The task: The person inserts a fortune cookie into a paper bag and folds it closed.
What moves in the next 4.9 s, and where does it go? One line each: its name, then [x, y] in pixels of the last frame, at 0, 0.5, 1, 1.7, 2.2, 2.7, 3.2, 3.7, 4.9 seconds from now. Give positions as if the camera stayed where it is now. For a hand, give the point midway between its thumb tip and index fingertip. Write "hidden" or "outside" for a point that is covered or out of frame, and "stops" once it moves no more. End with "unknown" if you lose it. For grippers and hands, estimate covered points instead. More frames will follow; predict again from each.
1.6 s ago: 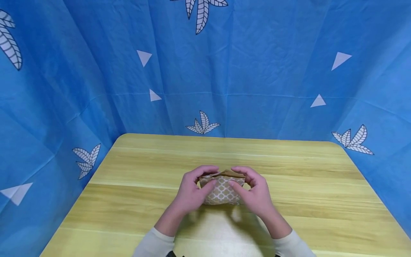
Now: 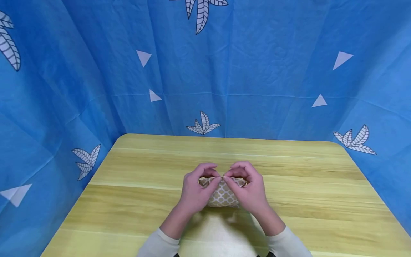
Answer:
left hand: [220, 172] [219, 172] [218, 172] [216, 171] [223, 167] [211, 164] [202, 163] [213, 171] [212, 177]
right hand: [229, 173] [237, 174] [247, 175] [235, 174] [236, 175] [239, 176] [241, 176] [242, 169] [242, 180]

